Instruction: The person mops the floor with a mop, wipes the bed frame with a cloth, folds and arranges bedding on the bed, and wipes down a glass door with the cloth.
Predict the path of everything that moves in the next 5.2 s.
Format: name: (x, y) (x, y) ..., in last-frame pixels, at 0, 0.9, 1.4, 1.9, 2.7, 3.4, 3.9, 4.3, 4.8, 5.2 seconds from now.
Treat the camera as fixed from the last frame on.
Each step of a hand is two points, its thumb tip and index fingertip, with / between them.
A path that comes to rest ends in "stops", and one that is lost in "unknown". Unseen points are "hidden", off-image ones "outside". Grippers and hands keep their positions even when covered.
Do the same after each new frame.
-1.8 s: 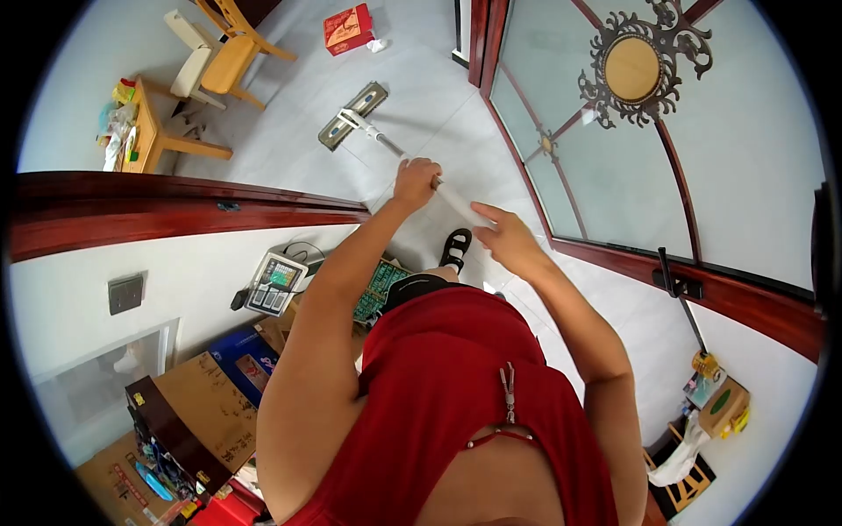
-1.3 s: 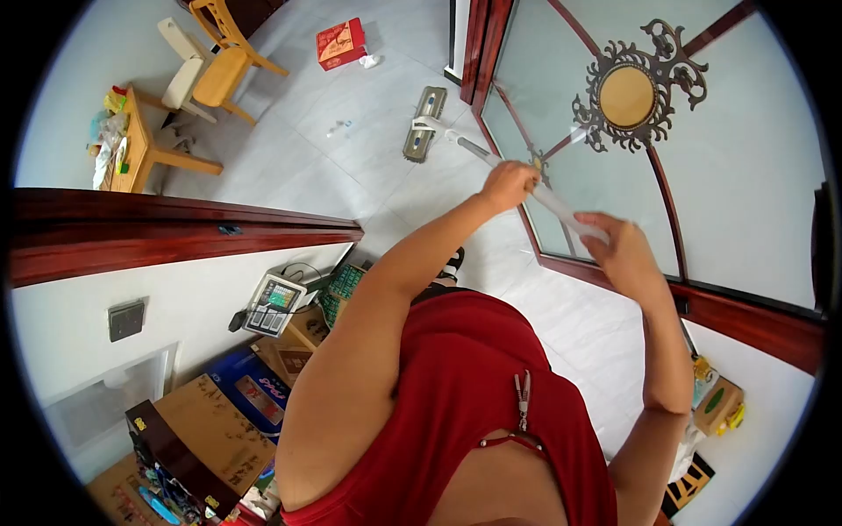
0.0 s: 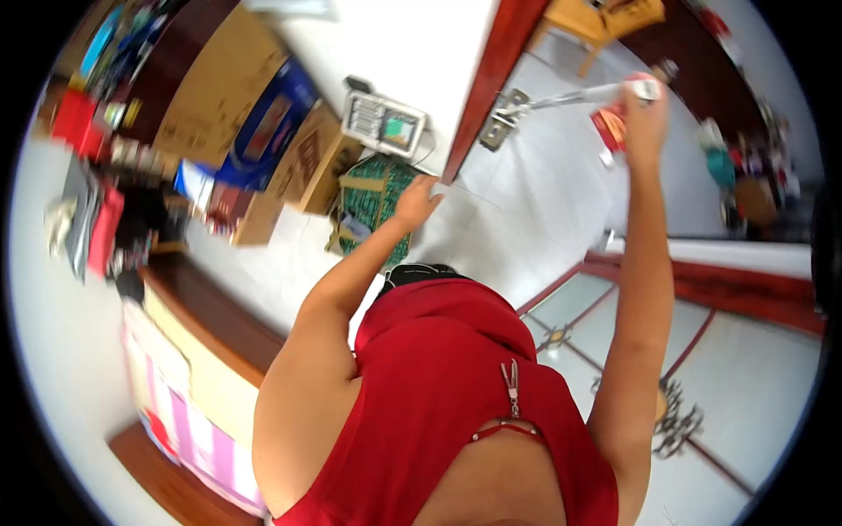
flat mop with metal handle: (559, 100) (491, 141) (500, 128) (498, 136) (498, 136) hidden hidden hidden hidden hidden
dark cloth with blue trim: hidden hidden hidden hidden (101, 92) (117, 49) (64, 247) (191, 399) (229, 422) (241, 433)
left hand: (440, 196)/(437, 178) (364, 325)/(360, 324) (441, 369)/(437, 370) (425, 369)/(424, 370) (393, 415)/(396, 415) (354, 406)/(358, 405) (271, 404)/(261, 401) (191, 397)/(188, 388) (233, 435)/(228, 428) (248, 452)/(247, 440)
right hand: (626, 85)/(630, 76) outside outside (499, 159)/(499, 159) (121, 102)/(109, 87) (120, 40)/(118, 29) (54, 235)/(58, 218) (180, 402)/(181, 391) (219, 409)/(225, 396) (227, 414)/(236, 416)

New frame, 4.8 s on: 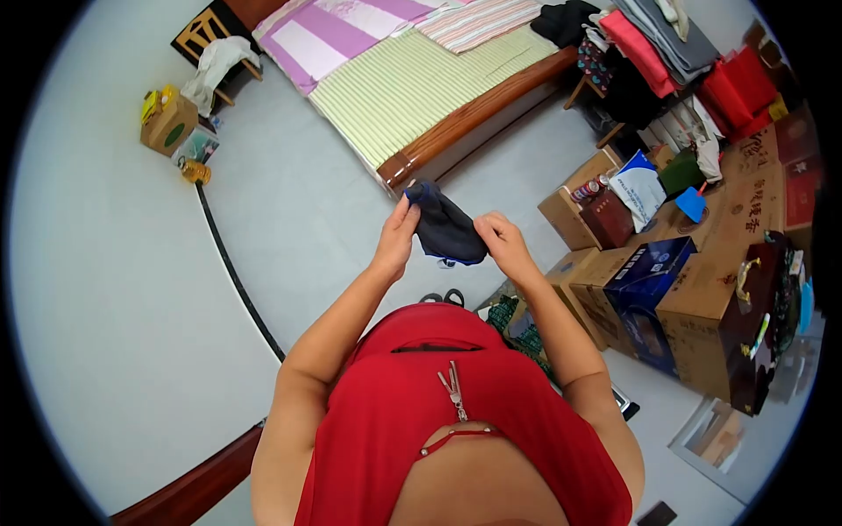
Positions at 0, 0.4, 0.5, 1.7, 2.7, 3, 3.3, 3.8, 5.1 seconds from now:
dark cloth with blue trim: (446, 226) (414, 209) (411, 200) (423, 156) (392, 141) (372, 131) (363, 153) (360, 157) (431, 160)
left hand: (419, 207)/(427, 192) (379, 193)/(392, 193) (371, 185)/(387, 188) (400, 140)/(406, 138) (377, 117)/(388, 114) (346, 118)/(353, 119) (348, 123)/(348, 132) (356, 139)/(373, 160) (365, 160)/(362, 166)
right hand: (470, 225)/(479, 235) (444, 198)/(435, 203) (447, 189)/(436, 192) (435, 177)/(437, 174) (421, 171)/(422, 160) (415, 163)/(413, 158) (376, 164)/(367, 157) (363, 176)/(356, 167) (434, 161)/(428, 165)

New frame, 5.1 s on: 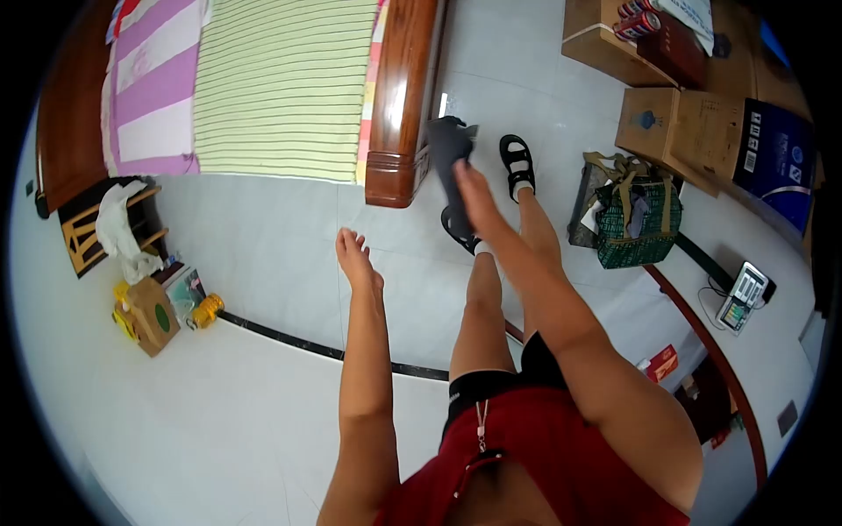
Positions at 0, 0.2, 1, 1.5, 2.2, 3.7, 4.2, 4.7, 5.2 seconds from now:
dark cloth with blue trim: (449, 164) (395, 139) (413, 63) (425, 21) (430, 132) hidden (428, 98) outside (424, 101)
left hand: (345, 228)/(346, 227) (352, 219)/(349, 221) (369, 102)/(371, 115) (367, 105)/(369, 121) (362, 106)/(365, 132) (369, 113)/(367, 121) outside outside outside
right hand: (453, 161)/(441, 161) (374, 175)/(377, 149) (394, 3)/outside (422, 6)/(440, 3) (429, 114)/(422, 127) outside (432, 80)/(423, 100) outside (433, 89)/(423, 99)

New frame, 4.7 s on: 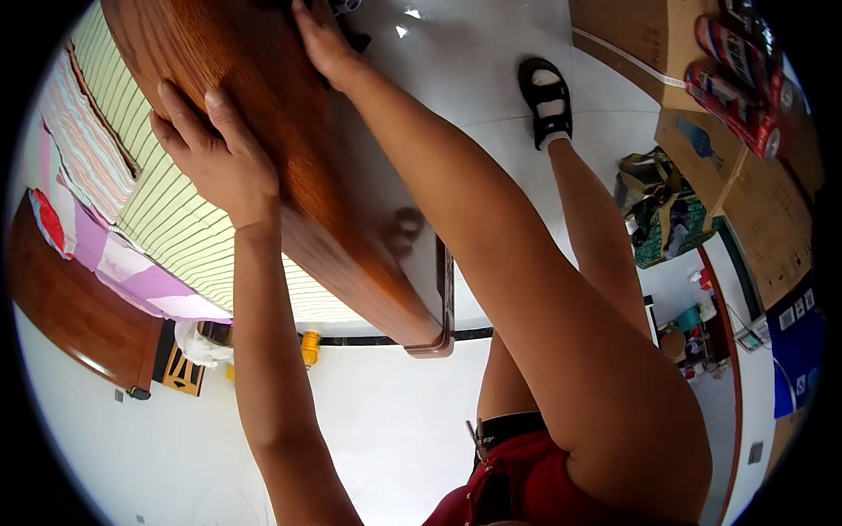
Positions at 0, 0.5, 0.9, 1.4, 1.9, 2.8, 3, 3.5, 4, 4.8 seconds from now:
dark cloth with blue trim: (331, 20) (418, 214) (319, 73) (185, 10) hidden hidden hidden hidden hidden (390, 328)
left hand: (213, 93)/(164, 86) (203, 103)/(165, 88) (203, 103)/(167, 89) (210, 102)/(183, 95) (213, 101)/(169, 87) (218, 97)/(181, 88) (223, 99)/(174, 90) (223, 96)/(176, 88) (191, 125)/(139, 129) (506, 349)/(493, 349)
right hand: (291, 5)/outside (421, 198)/(413, 198) (314, 52)/(322, 57) (163, 111)/(148, 74) unknown

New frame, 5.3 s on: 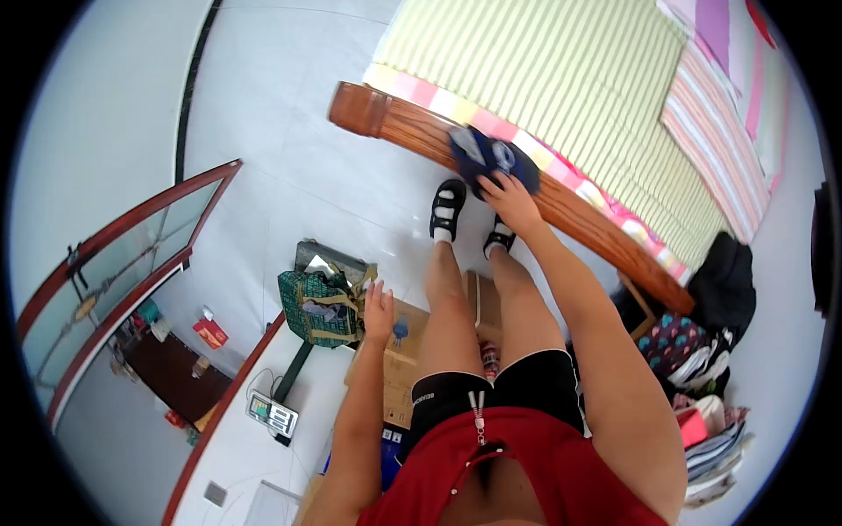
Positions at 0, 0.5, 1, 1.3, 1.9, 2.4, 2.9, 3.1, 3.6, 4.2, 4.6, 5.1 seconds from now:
dark cloth with blue trim: (492, 162) (579, 251) (465, 231) (398, 143) outside hidden hidden hidden hidden hidden hidden hidden
left hand: (389, 293)/(381, 281) (355, 361)/(354, 351) (245, 291)/(245, 281) (184, 208)/(187, 191) (167, 184)/(175, 186) unknown
right hand: (493, 201)/(484, 194) (575, 237)/(561, 232) (471, 210)/(461, 184) (412, 114)/(406, 100) unknown

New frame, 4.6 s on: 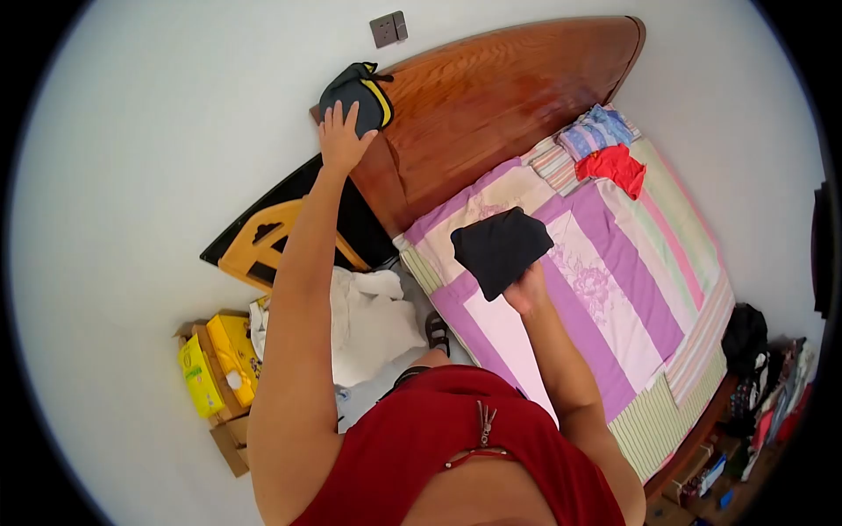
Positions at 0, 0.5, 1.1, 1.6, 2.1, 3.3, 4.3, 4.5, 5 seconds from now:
dark cloth with blue trim: (500, 249) (458, 130) (392, 76) (370, 92) (387, 85) (374, 104) (414, 178) (424, 133) (512, 50)
gray and yellow cloth: (355, 99) (341, 107) (292, 253) (259, 271) (299, 210) (317, 201) stops
left hand: (372, 133)/(355, 103) (328, 109)/(324, 103) (263, 250)/(269, 244) (229, 264)/(234, 266) (302, 191)/(295, 192) (327, 96)/(321, 85) (344, 95)/(339, 94) (344, 95)/(340, 93) (366, 87)/(358, 82)
right hand: (528, 239)/(503, 227) (473, 124)/(458, 118) (385, 93)/(380, 75) (354, 113)/(350, 93) (390, 106)/(376, 89) (351, 134)/(348, 114) (417, 167)/(423, 174) (398, 133)/(422, 125) (490, 38)/(500, 32)

